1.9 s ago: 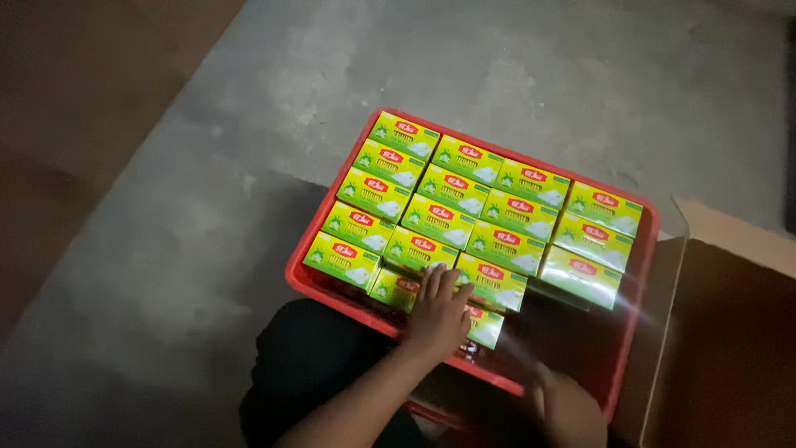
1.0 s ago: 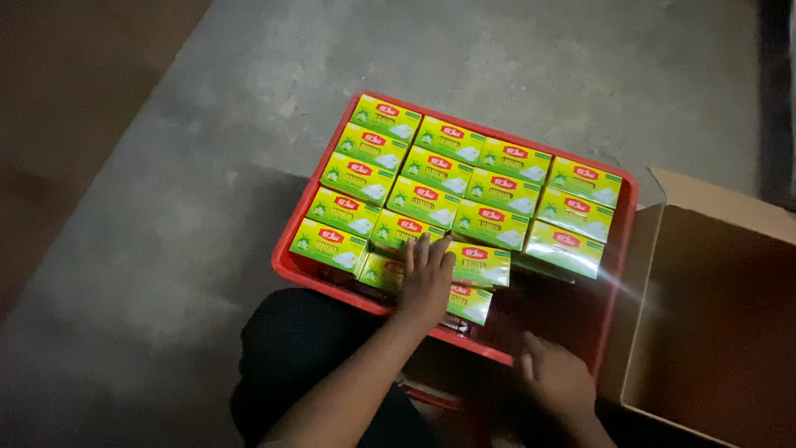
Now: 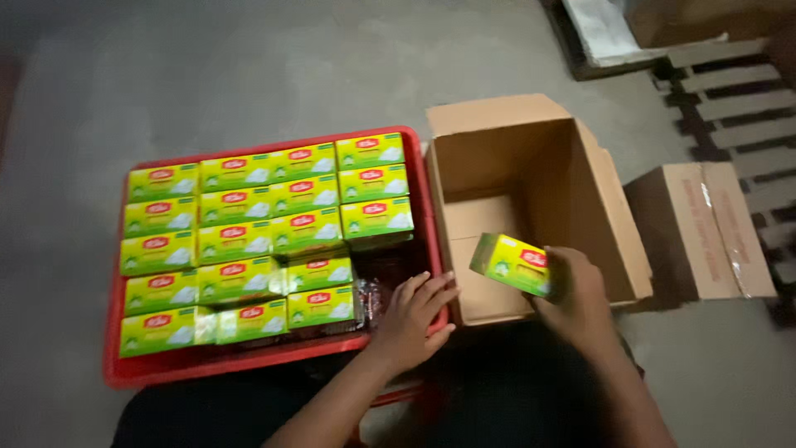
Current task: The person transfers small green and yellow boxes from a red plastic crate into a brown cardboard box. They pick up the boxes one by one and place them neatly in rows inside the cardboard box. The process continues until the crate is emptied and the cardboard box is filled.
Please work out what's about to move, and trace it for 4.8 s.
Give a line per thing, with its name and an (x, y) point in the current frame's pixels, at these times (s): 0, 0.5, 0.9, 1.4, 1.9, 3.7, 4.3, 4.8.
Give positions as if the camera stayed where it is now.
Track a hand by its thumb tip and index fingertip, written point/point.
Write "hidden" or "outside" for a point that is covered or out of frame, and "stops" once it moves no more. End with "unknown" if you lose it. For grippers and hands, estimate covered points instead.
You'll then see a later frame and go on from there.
green and yellow tea box: (512, 264) (497, 269) (458, 198) stops
green and yellow tea box: (158, 330) (158, 330) (158, 330) (158, 330) (158, 330) (174, 326) (172, 332) (131, 403)
left hand: (452, 333)/(457, 296) (469, 340)/(465, 309) (471, 334)/(462, 299) (459, 344)/(456, 307) (462, 338)/(455, 301) (168, 359)/(142, 324) (180, 363)/(135, 326) (160, 438)/(104, 397)
right hand: (529, 299)/(546, 257) (517, 307)/(508, 267) (467, 229)/(467, 199) (465, 218)/(476, 211) (476, 208)/(488, 206) unknown

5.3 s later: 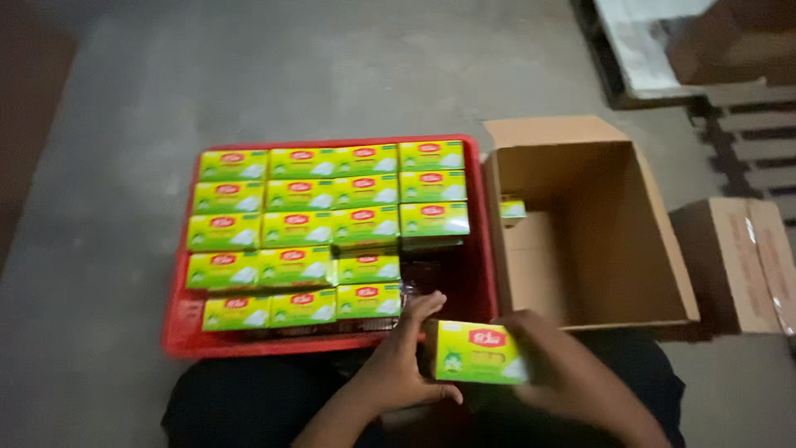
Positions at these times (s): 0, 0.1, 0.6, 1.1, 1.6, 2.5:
green and yellow tea box: (479, 352) (534, 337) (564, 215) (535, 206) (540, 204) (548, 200)
left hand: (461, 408)/(442, 306) (480, 380)/(482, 310) (508, 346)/(516, 309) stops
right hand: (520, 392)/(495, 335) (572, 368)/(556, 314) (596, 240)/(588, 208) (552, 204)/(553, 205) (551, 214)/(549, 209) (515, 237)/(508, 207)

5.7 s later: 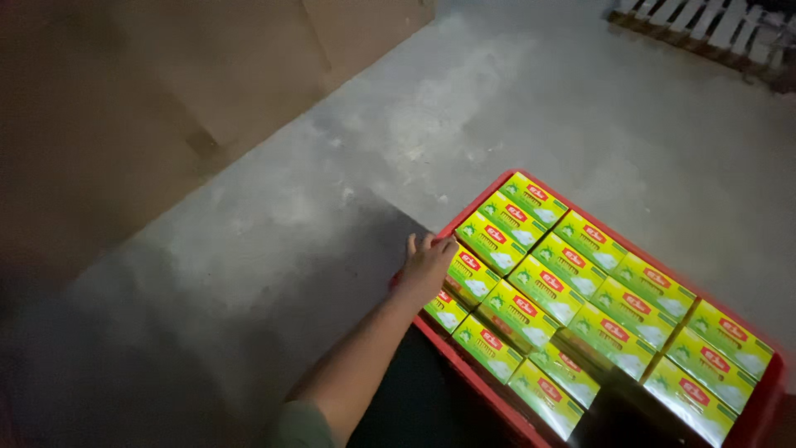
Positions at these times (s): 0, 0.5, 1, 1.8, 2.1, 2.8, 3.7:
green and yellow tea box: (468, 271) (215, 332) (216, 445) (572, 295) (521, 248) (478, 236) (486, 235)
left hand: (439, 274)/(451, 256) (175, 371)/(167, 330) outside/(181, 413) (482, 423)/(482, 345) (476, 430)/(481, 344) (473, 429)/(477, 352) (474, 424)/(481, 349)

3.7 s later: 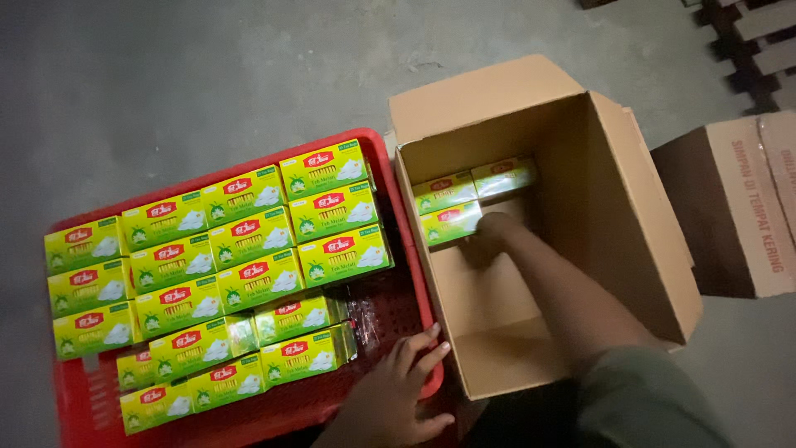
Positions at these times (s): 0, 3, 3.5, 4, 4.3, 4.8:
green and yellow tea box: (450, 223) hidden (465, 198) stops
green and yellow tea box: (190, 347) (492, 334) (446, 414) (557, 226) (516, 183) (509, 179)
left hand: (451, 427)/(448, 352) (479, 371)/(464, 313) outside/(416, 382) (463, 375)/(460, 299) stops

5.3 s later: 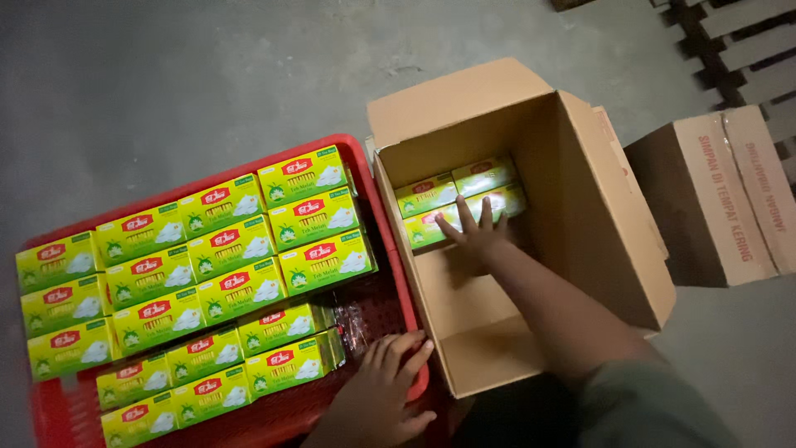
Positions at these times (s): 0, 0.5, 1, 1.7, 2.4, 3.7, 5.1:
green and yellow tea box: (325, 260) (325, 260) (325, 260) (325, 260) (335, 254) outside (446, 254)
left hand: (437, 423)/(433, 351) (436, 424)/(433, 352) (433, 421)/(432, 349) (420, 403)/(411, 359) (341, 303)/(297, 256) outside/(318, 428) (445, 406)/(425, 332)
right hand: (480, 258)/(439, 222) (465, 260)/(455, 219) (489, 254)/(462, 218) (494, 377)/(493, 351) (485, 365)/(499, 355) outside/(422, 399) (466, 284)/(458, 242)

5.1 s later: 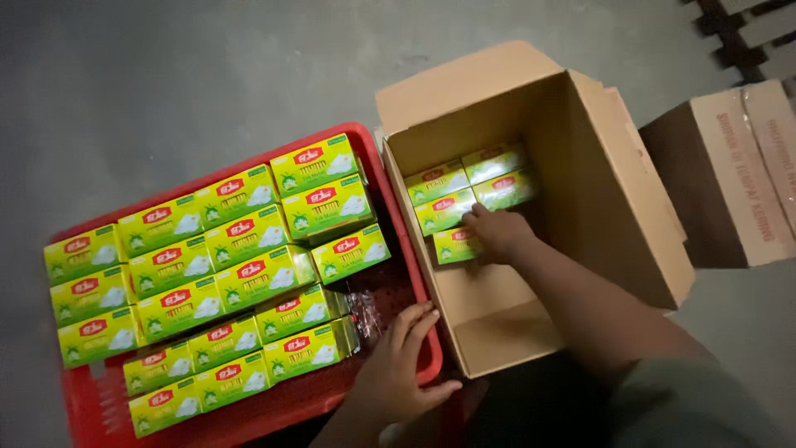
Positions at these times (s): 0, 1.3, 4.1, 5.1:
green and yellow tea box: (458, 244) (449, 245) (455, 260) (455, 260)
green and yellow tea box: (326, 205) (326, 205) (335, 271) (555, 280)
left hand: (460, 392)/(439, 319) (462, 396)/(437, 318) (344, 316)/(314, 291) (456, 408)/(438, 327)
right hand: (478, 273)/(469, 231) (471, 251)/(471, 216) (516, 331)/(512, 313) (599, 312)/(561, 261)

